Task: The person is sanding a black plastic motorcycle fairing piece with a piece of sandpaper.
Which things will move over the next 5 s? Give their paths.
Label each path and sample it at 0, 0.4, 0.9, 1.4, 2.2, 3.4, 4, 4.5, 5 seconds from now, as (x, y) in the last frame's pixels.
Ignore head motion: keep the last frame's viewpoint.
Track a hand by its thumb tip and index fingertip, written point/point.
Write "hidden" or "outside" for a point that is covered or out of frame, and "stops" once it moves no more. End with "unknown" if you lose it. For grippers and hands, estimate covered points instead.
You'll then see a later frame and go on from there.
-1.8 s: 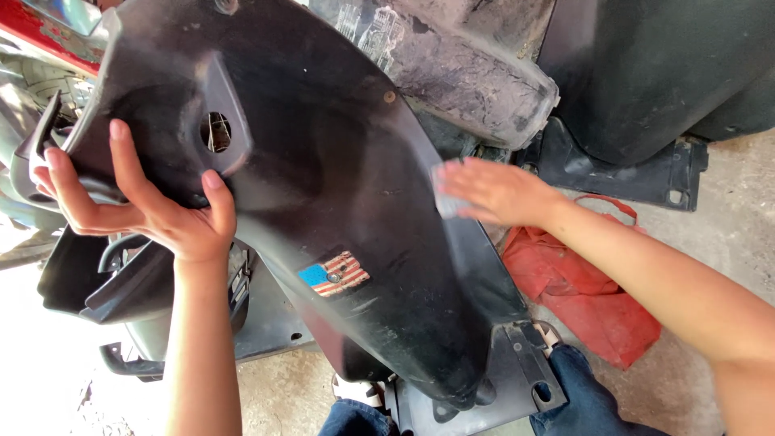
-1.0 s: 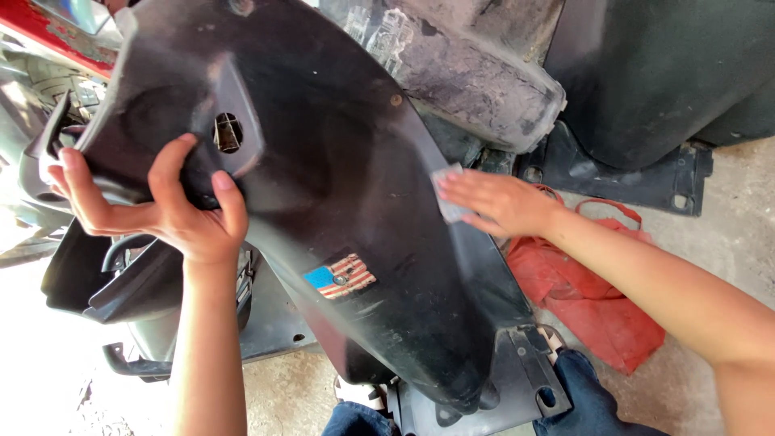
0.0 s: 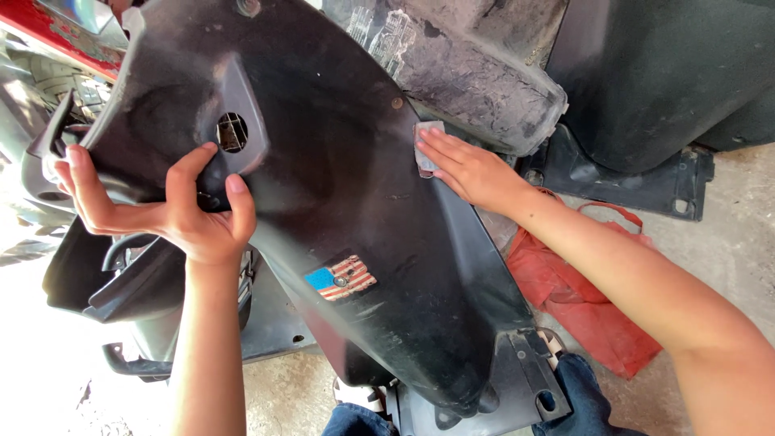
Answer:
small folded sandpaper piece: (429, 148) (432, 187) (423, 175) (419, 180) (396, 144) (401, 148) (412, 161) (398, 190) (409, 187)
left hand: (234, 179)/(204, 153) (236, 177)/(204, 156) (238, 177)/(208, 153) (239, 176)/(208, 153) (236, 175)/(206, 155) (235, 172)/(202, 147) (242, 177)/(217, 143) (286, 167)/(236, 141) (295, 168)/(238, 144)
right hand: (436, 174)/(420, 142) (433, 224)/(421, 184) (426, 200)/(418, 174) (419, 213)/(415, 181) (410, 164)/(394, 143) (416, 169)/(406, 149) (427, 175)/(418, 160) (412, 222)/(406, 194) (423, 209)/(420, 190)

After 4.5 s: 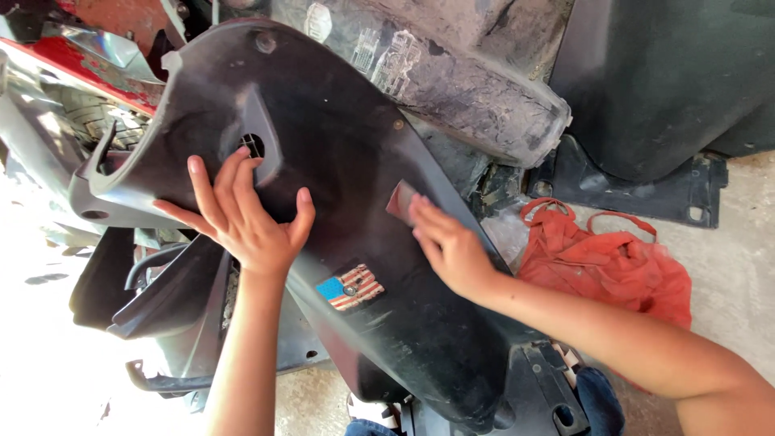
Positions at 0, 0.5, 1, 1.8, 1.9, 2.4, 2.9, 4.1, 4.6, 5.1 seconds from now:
small folded sandpaper piece: (403, 202) (415, 200) (422, 194) (427, 220) (429, 220) (451, 212) (441, 188) (464, 254) (467, 251) (474, 274)
right hand: (418, 233)/(412, 206) (429, 220)/(425, 202) (430, 217)/(420, 190) (431, 233)/(427, 213) (429, 235)/(428, 213) (474, 227)/(445, 209) (453, 212)/(438, 186) (473, 285)/(459, 257) (470, 286)/(457, 259) (493, 295)/(471, 277)

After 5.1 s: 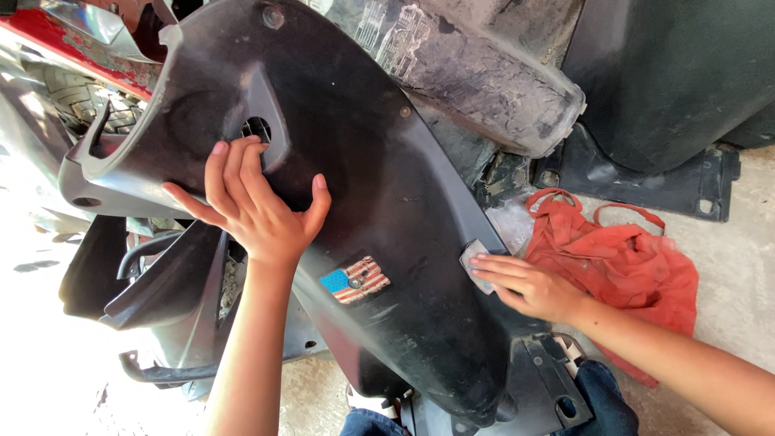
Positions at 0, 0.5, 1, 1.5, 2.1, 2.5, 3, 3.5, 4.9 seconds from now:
small folded sandpaper piece: (478, 265) (468, 229) (487, 280) (487, 277) (490, 257) (501, 270) (518, 269) (526, 293) (483, 305)
black fairing with flag sticker: (344, 195) (343, 194) (344, 192) (344, 191) (345, 193) (345, 193) (344, 192) (343, 191) (330, 210)
left hand: (310, 172)/(255, 147) (311, 171)/(254, 146) (309, 171)/(254, 145) (311, 169)/(254, 143) (311, 171)/(255, 145) (311, 170)/(254, 143) (310, 171)/(254, 145) (308, 169)/(253, 144) (336, 183)/(265, 149)
right hand: (497, 287)/(475, 269) (478, 245)/(460, 236) (499, 292)/(485, 279) (499, 291)/(485, 278) (500, 277)/(491, 265) (511, 286)/(500, 274) (528, 287)/(518, 271) (552, 313)/(521, 295) (504, 323)/(480, 299)

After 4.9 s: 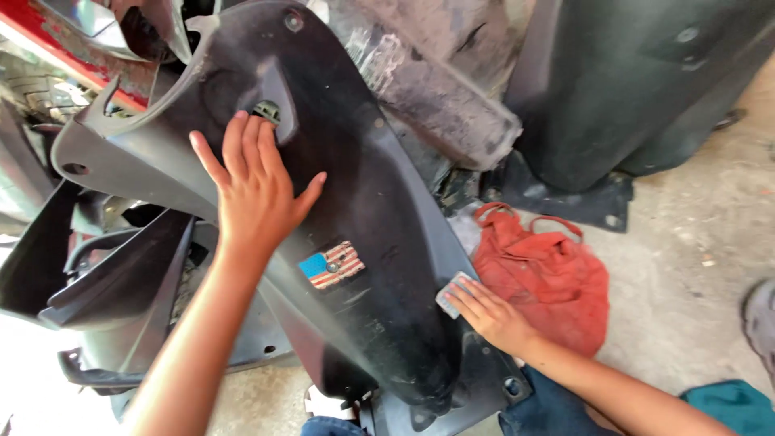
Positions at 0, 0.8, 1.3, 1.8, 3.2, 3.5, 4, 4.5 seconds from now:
small folded sandpaper piece: (454, 294) (465, 283) (474, 271) (499, 262) (482, 250) (469, 262) (464, 261) (456, 262)
black fairing with flag sticker: (316, 191) (327, 175) (335, 168) stops
left hand: (321, 168)/(258, 129) (326, 170)/(265, 111) (319, 175)/(263, 112) (319, 173)/(258, 109) (318, 170)/(253, 105) stops
right hand: (473, 311)/(451, 288) (487, 287)/(465, 271) (498, 282)/(475, 262) (516, 280)/(496, 257) (491, 264)/(479, 242) (482, 276)/(459, 264) (478, 276)/(456, 259) (471, 269)/(450, 258)

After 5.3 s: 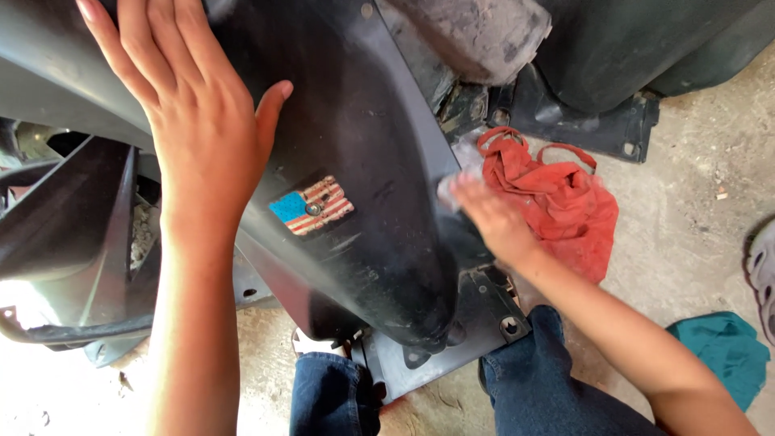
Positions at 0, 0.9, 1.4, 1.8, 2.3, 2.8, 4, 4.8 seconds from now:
small folded sandpaper piece: (454, 191) (443, 199) (438, 172) (435, 181) (441, 145) (412, 158) (390, 118) (411, 131)
right hand: (478, 217)/(452, 193) (464, 217)/(435, 194) (457, 192)/(429, 166) (453, 195)/(429, 169) (464, 173)/(430, 143) (434, 175)/(417, 145) (415, 139)/(401, 102) (422, 155)/(411, 121)

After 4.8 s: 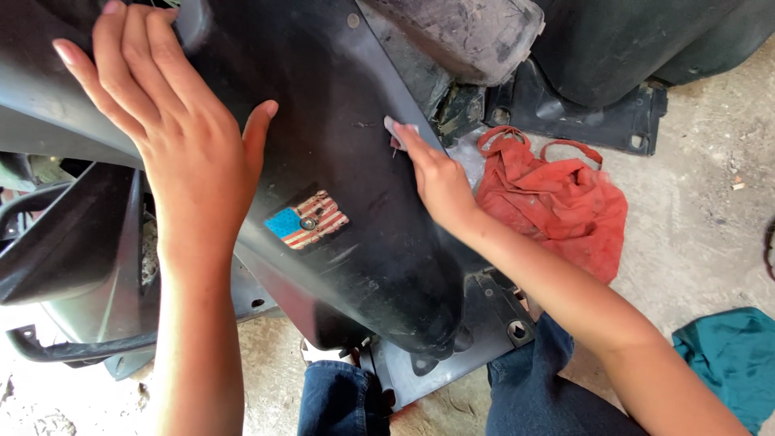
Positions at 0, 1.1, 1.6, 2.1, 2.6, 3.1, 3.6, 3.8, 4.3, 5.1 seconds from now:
small folded sandpaper piece: (400, 134) (407, 221) (417, 221) (416, 240) (442, 198) (423, 229) (403, 265) (425, 229) (429, 237) (424, 252)
right hand: (413, 157)/(398, 124) (427, 236)/(413, 206) (436, 237)/(429, 205) (440, 250)/(417, 229) (461, 203)/(443, 183) (433, 244)/(426, 216) (429, 263)/(408, 242) (447, 241)/(430, 214) (444, 257)/(427, 231) (438, 263)/(430, 233)

